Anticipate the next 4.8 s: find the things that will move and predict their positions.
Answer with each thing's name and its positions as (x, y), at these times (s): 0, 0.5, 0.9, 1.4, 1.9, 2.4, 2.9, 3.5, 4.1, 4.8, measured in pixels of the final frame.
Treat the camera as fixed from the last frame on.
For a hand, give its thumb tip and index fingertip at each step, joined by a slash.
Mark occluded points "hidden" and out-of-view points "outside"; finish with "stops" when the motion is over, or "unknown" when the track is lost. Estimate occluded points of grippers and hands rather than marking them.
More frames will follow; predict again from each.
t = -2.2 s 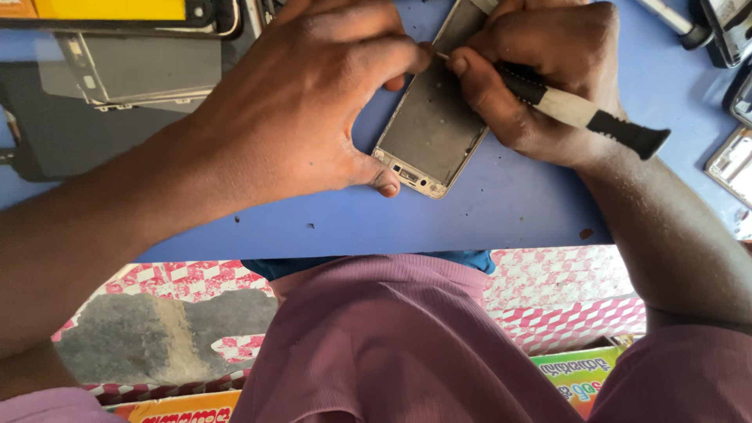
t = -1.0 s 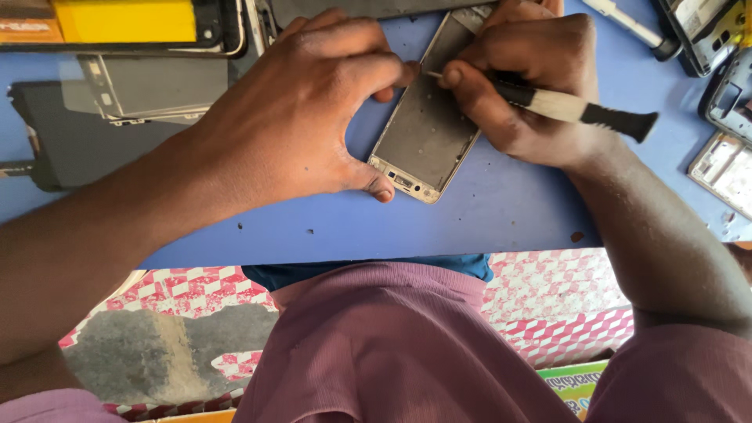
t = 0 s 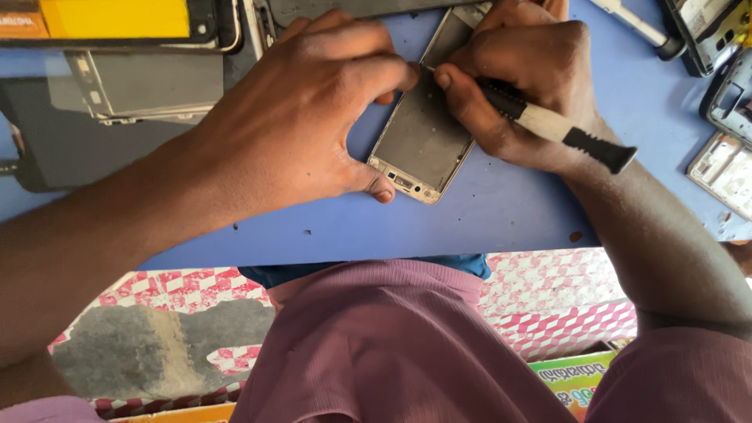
black and white screwdriver: (531, 115) (544, 104) (532, 115) (533, 121) (566, 95) (563, 88) (540, 91) (531, 101) (516, 116) (518, 115)
gold-edged phone frame: (434, 106) (434, 106) (432, 108) (432, 110) (439, 105) (442, 101) (445, 98) stops
left hand: (387, 200)/(406, 92) (379, 199)/(399, 95) (382, 203)/(403, 98) (383, 198)/(395, 95) (382, 196)/(402, 88) (386, 194)/(415, 73) (390, 188)/(420, 68) (391, 182)/(426, 64) (395, 182)/(412, 86) (398, 183)/(412, 90)
right hand: (451, 80)/(459, 88) (464, 64)/(469, 75) (455, 79)/(463, 83) (446, 100)/(455, 94) (485, 69)/(503, 64) (503, 67)/(512, 51) (468, 71)/(485, 58) (466, 76)/(476, 70) (447, 95)/(460, 83) (452, 100)/(464, 92)

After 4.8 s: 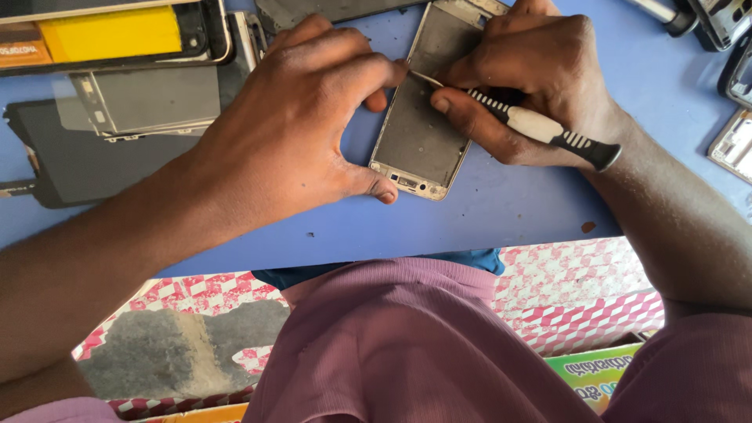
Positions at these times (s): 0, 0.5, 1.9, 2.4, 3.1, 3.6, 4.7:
black and white screwdriver: (517, 118) (518, 124) (567, 79) (537, 88) (524, 104) (516, 113) (531, 99)
gold-edged phone frame: (432, 98) (435, 94) (447, 93) stops
left hand: (384, 202)/(390, 97) (392, 193)/(401, 72) (379, 82)/(366, 66) (391, 169)/(387, 79) (385, 191)/(386, 80) (389, 189)/(394, 90) (388, 193)/(384, 96)
right hand: (439, 105)/(453, 94) (445, 124)/(458, 118) (483, 64)/(487, 60) (463, 67)/(473, 59) (448, 78)/(461, 73) (442, 89)/(457, 81) (462, 73)/(468, 77)

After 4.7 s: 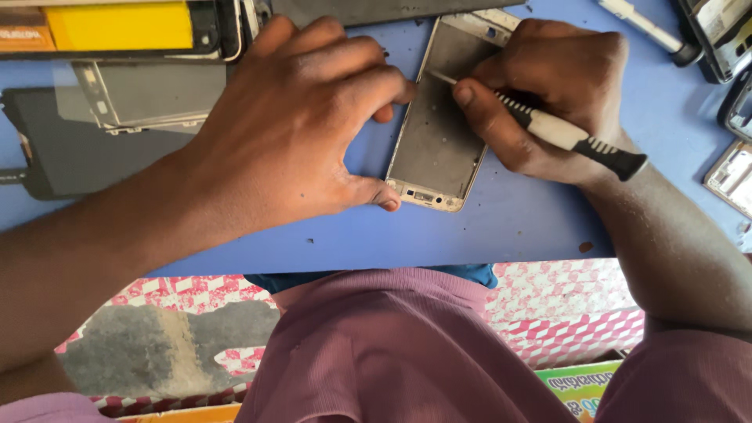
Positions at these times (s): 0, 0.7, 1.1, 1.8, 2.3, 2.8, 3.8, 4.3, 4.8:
black and white screwdriver: (538, 122) (510, 150) (521, 145) (526, 143) (535, 131) (522, 166) (530, 135) (526, 145) (543, 128)
left hand: (385, 210)/(387, 111) (390, 202)/(401, 107) (388, 212)/(392, 115) (390, 207)/(399, 107) (389, 207)/(394, 110) (389, 207)/(401, 110) (391, 206)/(403, 105) (392, 204)/(404, 114) (386, 201)/(417, 64)
right hand: (468, 91)/(475, 96) (439, 113)/(458, 109) (450, 117)/(460, 113) (454, 106)/(464, 105) (461, 94)/(475, 102) (450, 152)/(462, 147) (454, 98)/(464, 106) (446, 117)/(461, 111) (464, 93)/(475, 101)

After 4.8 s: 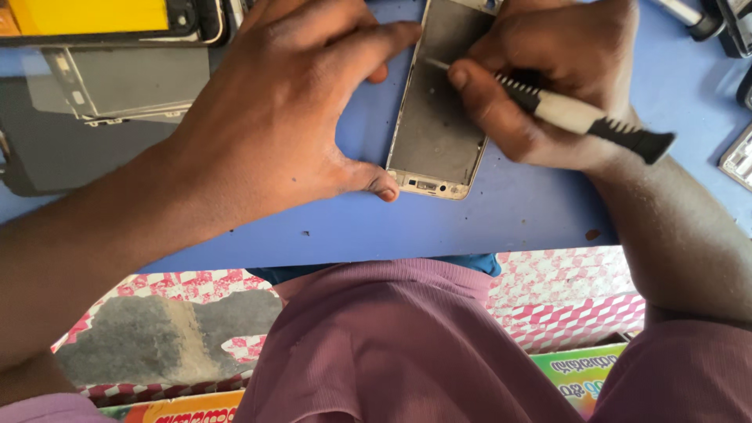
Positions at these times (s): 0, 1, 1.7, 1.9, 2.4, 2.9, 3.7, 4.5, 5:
black and white screwdriver: (549, 107) (532, 117) (534, 114) (530, 133) (539, 111) (535, 116) (549, 106) (529, 115) (530, 119)
left hand: (382, 189)/(411, 39) (389, 179)/(403, 44) (380, 176)/(394, 58) (384, 176)/(392, 54) (385, 188)/(396, 57) (382, 183)/(395, 53) (389, 185)/(403, 54) (386, 187)/(388, 58) (384, 194)/(394, 54)
right hand: (462, 71)/(475, 80) (446, 96)/(458, 92) (441, 95)/(457, 92) (441, 128)/(461, 123) (457, 78)/(470, 79) (453, 84)/(466, 86) (460, 79)/(479, 90) (444, 91)/(456, 93) (438, 105)/(459, 103)

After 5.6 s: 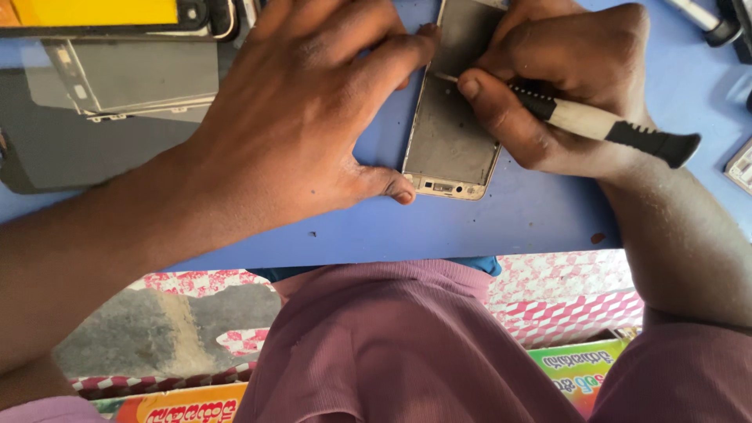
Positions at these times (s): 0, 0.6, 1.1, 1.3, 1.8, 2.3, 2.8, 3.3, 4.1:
black and white screwdriver: (565, 114) (559, 126) (569, 112) (563, 118) (554, 133) (565, 116) (590, 101) (613, 79) hidden
gold-edged phone frame: (464, 92) (462, 96) (466, 92) (465, 92) (461, 91) (465, 93) (466, 92) (467, 100) (477, 115)
left hand: (406, 194)/(418, 58) (404, 193)/(422, 54) (403, 192)/(422, 56) (405, 191)/(418, 60) (405, 191)/(418, 58) (406, 189)/(415, 58) (397, 190)/(421, 50) (422, 110)/(417, 86) (418, 103)/(409, 94)
right hand: (472, 83)/(492, 91) (460, 108)/(477, 104) (472, 78)/(492, 90) (464, 87)/(488, 92) (456, 111)/(476, 105) (471, 83)/(492, 91) (482, 75)/(505, 90) (518, 49)/(533, 83) unknown

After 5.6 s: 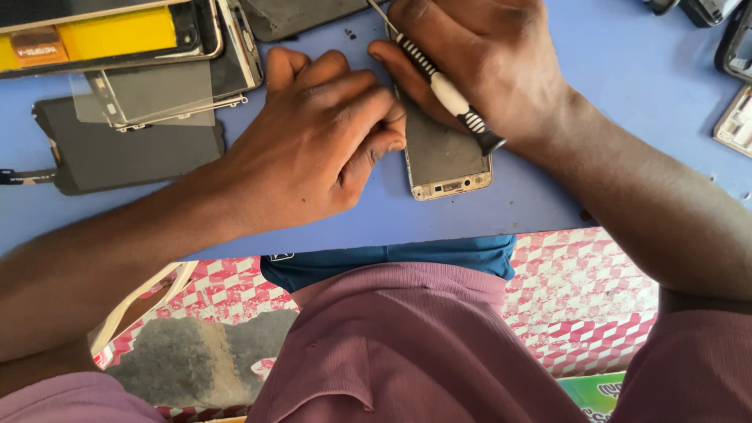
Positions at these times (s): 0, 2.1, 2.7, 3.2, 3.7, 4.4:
black and white screwdriver: (437, 80) hidden hidden hidden hidden (504, 77)
gold-edged phone frame: (435, 108) hidden (440, 12) stops
left hand: (396, 143)/(385, 140) (411, 60)/(408, 34) (388, 84)/(383, 74) (376, 70)/(372, 56) (399, 40)/(394, 29) (379, 83)/(394, 68)
right hand: (405, 50)/(410, 32) (339, 0)/outside (344, 26)/(339, 7) (329, 13)/outside (313, 23)/(307, 6) (465, 70)/(469, 58)

